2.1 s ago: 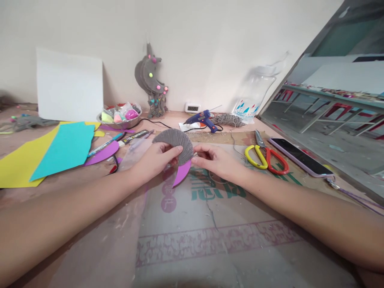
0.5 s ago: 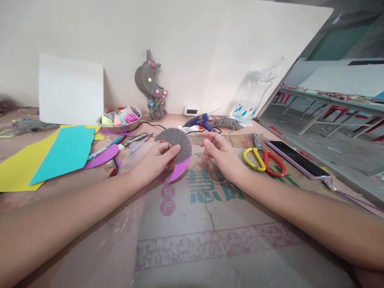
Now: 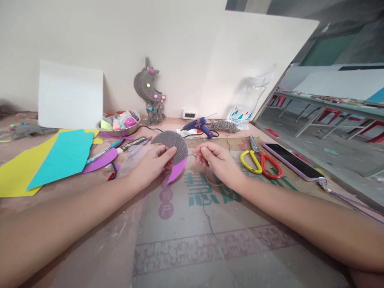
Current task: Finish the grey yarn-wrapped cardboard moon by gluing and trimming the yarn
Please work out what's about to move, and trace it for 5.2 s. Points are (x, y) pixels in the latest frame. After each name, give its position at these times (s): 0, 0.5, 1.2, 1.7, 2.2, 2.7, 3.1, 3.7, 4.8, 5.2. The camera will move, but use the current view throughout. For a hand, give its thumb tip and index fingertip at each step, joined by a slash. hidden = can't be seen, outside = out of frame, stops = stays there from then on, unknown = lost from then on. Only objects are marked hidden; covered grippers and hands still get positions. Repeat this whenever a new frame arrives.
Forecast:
right hand: (201, 147)/(195, 153) (196, 153)/(194, 152) (202, 149)/(200, 153) (200, 149)/(197, 155) (196, 153)/(197, 155) (189, 160)/(186, 153) (188, 163)/(186, 165) (194, 152)/(192, 159) (192, 156)/(189, 148) (190, 159)/(186, 158)

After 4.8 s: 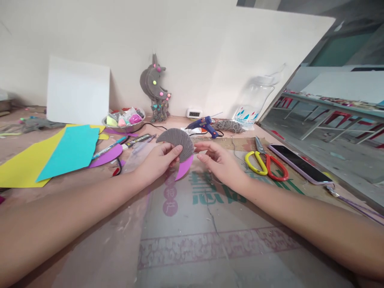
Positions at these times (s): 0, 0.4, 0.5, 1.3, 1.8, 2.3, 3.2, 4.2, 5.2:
grey yarn-wrapped purple cardboard moon: (184, 145) (186, 147) (187, 148) (184, 143) (181, 146) (177, 144) (179, 144) (173, 142) (171, 142)
blue hot glue gun: (203, 124) (203, 124) (203, 124) (203, 124) (203, 124) (203, 124) (201, 124) (220, 156) (217, 157)
left hand: (185, 146)/(177, 160) (187, 148)/(178, 163) (187, 149)/(179, 163) (183, 145)/(176, 157) (176, 139)/(180, 160) (178, 143)/(176, 153) (183, 147)/(176, 160) (179, 144)/(174, 153) (179, 145)/(174, 151)
right hand: (198, 155)/(194, 147) (195, 158)/(191, 157) (196, 158)/(191, 158) (192, 162)/(193, 165) (203, 160)/(202, 162) (235, 130)/(223, 125) (201, 132)/(202, 128) (211, 165)/(212, 163) (207, 166)/(214, 166)

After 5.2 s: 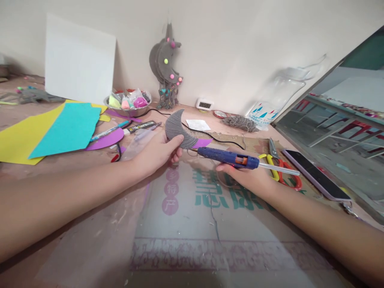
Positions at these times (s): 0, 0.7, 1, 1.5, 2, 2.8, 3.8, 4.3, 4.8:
blue hot glue gun: (230, 158) (229, 159) (229, 159) (230, 158) (231, 157) (234, 154) (235, 149) (234, 148) (235, 153)
right hand: (216, 166)/(223, 166) (214, 167)/(223, 166) (215, 167)/(223, 165) (215, 166)/(225, 164) (217, 164)/(226, 164) (220, 160)/(225, 157) (221, 156)/(225, 154) (221, 155)/(224, 155) (221, 159)/(229, 159)

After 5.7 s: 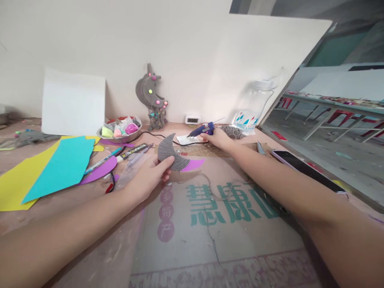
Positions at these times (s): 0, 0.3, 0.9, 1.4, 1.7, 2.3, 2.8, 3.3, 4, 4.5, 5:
grey yarn-wrapped purple cardboard moon: (171, 156) (168, 153) (171, 158) (178, 163) (177, 164) (178, 160) (181, 164) (179, 167) (182, 157) (188, 160) (194, 162)
left hand: (175, 158)/(173, 165) (172, 156)/(171, 163) (173, 160)/(173, 147) (185, 181)/(182, 166) (186, 180)/(180, 168) (185, 177)/(178, 167) (186, 182)/(179, 171) (171, 161)/(174, 173) (173, 157)/(175, 156) (174, 160)/(174, 164) (180, 166)/(180, 175)
right hand: (201, 134)/(206, 137) (210, 136)/(212, 136) (192, 192)/(191, 194) (202, 167)/(202, 166) (202, 165)/(202, 165) (206, 168)/(205, 169) (203, 167)/(206, 167) (203, 161)/(202, 164) (197, 176)/(202, 178) (197, 174)/(201, 175) (199, 172)/(205, 173)

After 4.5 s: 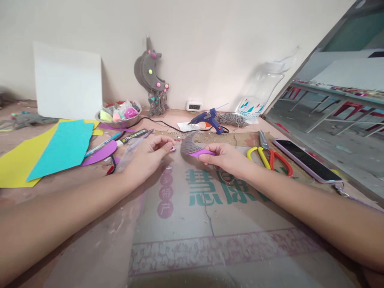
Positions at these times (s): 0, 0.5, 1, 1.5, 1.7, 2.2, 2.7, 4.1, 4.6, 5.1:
grey yarn-wrapped purple cardboard moon: (189, 145) (195, 147) (178, 151) (176, 152) (176, 153) (175, 149) (176, 149) (185, 153) (185, 154) (182, 155)
left hand: (175, 143)/(175, 148) (181, 149)/(181, 159) (183, 144)/(185, 151) (179, 144)/(181, 151) (181, 147)/(183, 155) (178, 143)/(178, 152) (178, 142)/(178, 153) (187, 160)/(186, 151) (189, 169)/(188, 154) (179, 146)/(181, 153)
right hand: (198, 158)/(202, 160) (200, 156)/(205, 158) (193, 172)/(201, 173) (199, 157)/(200, 161) (199, 156)/(200, 161) (206, 143)/(202, 144) (201, 154)/(194, 148) (200, 154)/(197, 151) (203, 153)/(199, 150) (208, 141)/(205, 142)

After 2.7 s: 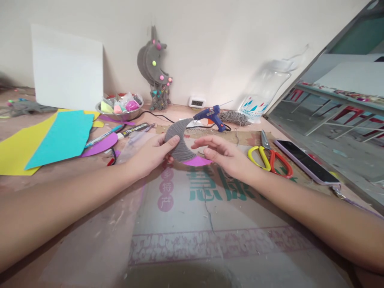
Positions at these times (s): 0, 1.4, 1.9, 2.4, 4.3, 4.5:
grey yarn-wrapped purple cardboard moon: (178, 144) (187, 148) (187, 149) (185, 150) (187, 150) (184, 151)
small metal thread snips: hidden hidden hidden hidden (185, 121) (219, 122)
left hand: (181, 137)/(180, 148) (190, 155)/(188, 146) (191, 164)/(190, 150) (182, 141)/(184, 148) (186, 146)/(181, 145) (182, 150)/(182, 131)
right hand: (203, 150)/(196, 144) (202, 150)/(199, 147) (206, 149)/(201, 146) (212, 137)/(208, 139) (191, 123)/(189, 122) (224, 130)/(218, 125)

